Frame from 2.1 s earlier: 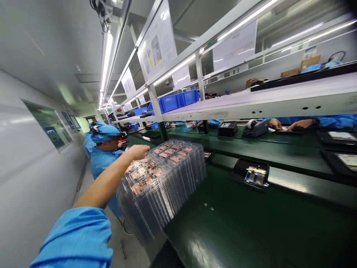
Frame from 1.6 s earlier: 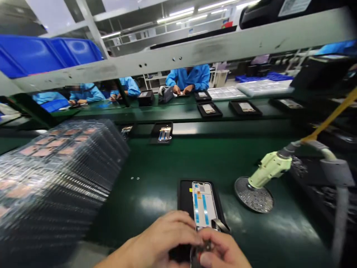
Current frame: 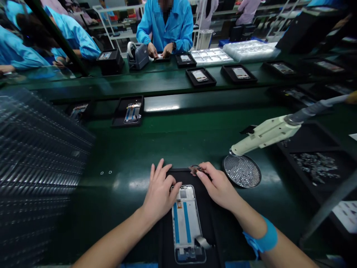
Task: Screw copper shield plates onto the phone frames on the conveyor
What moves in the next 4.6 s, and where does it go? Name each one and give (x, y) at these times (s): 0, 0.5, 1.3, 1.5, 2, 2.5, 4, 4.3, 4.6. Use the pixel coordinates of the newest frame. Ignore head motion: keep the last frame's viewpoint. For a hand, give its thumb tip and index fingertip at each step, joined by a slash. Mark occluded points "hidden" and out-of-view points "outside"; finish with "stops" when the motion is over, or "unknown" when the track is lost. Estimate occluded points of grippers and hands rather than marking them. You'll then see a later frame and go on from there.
pale green electric screwdriver: (267, 135) (267, 135) (267, 135) (267, 135) (267, 135) (267, 135) (267, 135) (268, 134) (276, 147)
phone frame with blue strips: (187, 223) (188, 230) (188, 223) (200, 205) stops
copper shield plate: (195, 170) (202, 169) (184, 193) (183, 195) (186, 195) (198, 179) stops
left hand: (178, 183)/(176, 187) (194, 192)/(195, 198) (187, 237)/(188, 237) (186, 238)/(188, 236) (195, 237)/(195, 211) (193, 234)/(194, 209) (180, 219)/(183, 197) (192, 196)/(197, 182) (193, 191)/(198, 180)
right hand: (199, 171)/(195, 172) (206, 170)/(202, 170) (189, 193)/(184, 195) (188, 194)/(183, 196) (205, 204)/(184, 195) (197, 190)/(183, 181) (219, 190)/(211, 179) (244, 132)/(257, 121) (249, 141)/(254, 135)

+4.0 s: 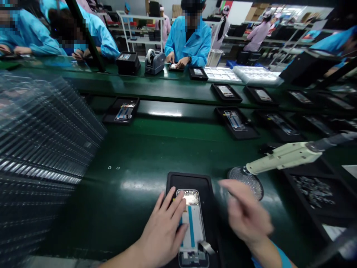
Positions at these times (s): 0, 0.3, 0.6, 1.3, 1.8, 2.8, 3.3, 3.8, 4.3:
pale green electric screwdriver: (283, 158) (278, 152) (286, 166) (284, 170) (306, 176) (220, 172) (216, 174) (265, 176) (302, 182)
phone frame with blue strips: (191, 226) (191, 226) (191, 226) (191, 226) (191, 226) (191, 226) (191, 226) (202, 211) (164, 118)
black tray: (191, 221) (191, 221) (191, 221) (191, 221) (191, 221) (191, 221) (191, 221) (202, 207) (164, 117)
copper shield plate: (190, 198) (190, 198) (190, 198) (190, 198) (190, 198) hidden hidden (203, 189) (164, 112)
left hand: (184, 224)/(190, 201) (197, 202)/(202, 189) (199, 197)/(204, 187) (199, 198)/(205, 187) (209, 215)/(214, 203) (212, 220)/(214, 203) (212, 220)/(212, 205) (212, 252)/(219, 231) (157, 133)/(162, 131)
right hand: (229, 199)/(226, 186) (256, 148)/(267, 139) (260, 157)/(264, 152) (257, 161)/(264, 157) (270, 164)/(278, 160) (206, 171)/(210, 164) (205, 173)/(209, 166) (240, 169)/(246, 161) (257, 168)/(262, 164)

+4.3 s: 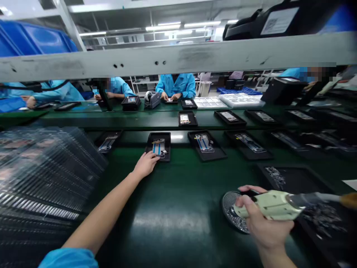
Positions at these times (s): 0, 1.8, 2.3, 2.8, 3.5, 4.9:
pale green electric screwdriver: (271, 206) (253, 179) stops
phone frame with blue strips: (159, 147) (135, 145) stops
black tray: (159, 147) (135, 145) stops
copper shield plate: hidden hidden hidden outside (185, 201) (183, 215)

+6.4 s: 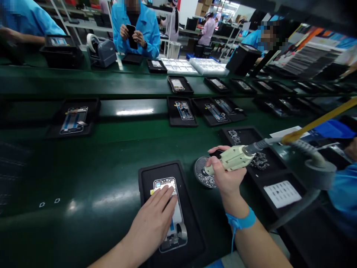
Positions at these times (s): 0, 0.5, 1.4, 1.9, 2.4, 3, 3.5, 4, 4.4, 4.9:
pale green electric screwdriver: (231, 160) (229, 160) (171, 176) (164, 177) (168, 178) (172, 183) (170, 184) (170, 179) (164, 179) (161, 181)
left hand: (169, 209)/(177, 197) (170, 209)/(178, 196) (177, 215)/(180, 199) (177, 216)/(179, 201) (171, 210)/(173, 204) (160, 193)/(162, 196) (158, 194)/(162, 195) (162, 207)/(163, 197) (165, 211)/(164, 195) (164, 210)/(162, 196)
right hand: (212, 156)/(217, 149) (210, 157)/(216, 151) (165, 175)/(169, 163) (160, 175)/(164, 163) (165, 173)/(169, 161) (169, 178)/(173, 163) (166, 179)/(171, 166) (167, 175)/(171, 164) (162, 175)/(165, 165) (158, 178)/(162, 168)

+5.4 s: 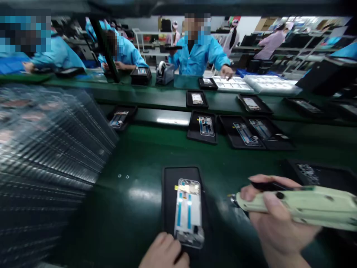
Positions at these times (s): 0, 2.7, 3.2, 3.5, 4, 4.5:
pale green electric screwdriver: (298, 205) hidden hidden (313, 176) stops
copper shield plate: hidden outside outside (95, 158) (236, 203) (207, 182)

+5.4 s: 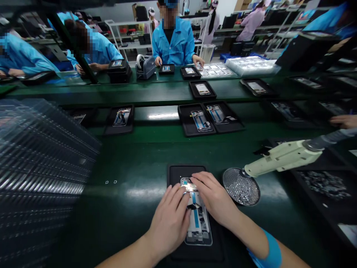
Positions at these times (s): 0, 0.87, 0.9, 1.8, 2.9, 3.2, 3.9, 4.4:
pale green electric screwdriver: (282, 157) (282, 157) (282, 157) (273, 174) (249, 175) (211, 173) (208, 174) (210, 176)
copper shield plate: (191, 186) (190, 186) (191, 187) (199, 184) (199, 184) hidden hidden hidden
left hand: (189, 209)/(192, 195) (187, 201)/(190, 184) (187, 201)/(190, 185) (185, 209)/(207, 196) (203, 213)/(209, 200) (206, 216)/(210, 200) (206, 215)/(209, 200) (210, 254)/(209, 241)
right hand: (201, 188)/(190, 181) (207, 200)/(191, 186) (213, 201)/(198, 187) (245, 169)/(252, 162) (225, 170)/(233, 160) (198, 171)/(202, 162) (195, 171)/(199, 163) (191, 172)/(195, 163)

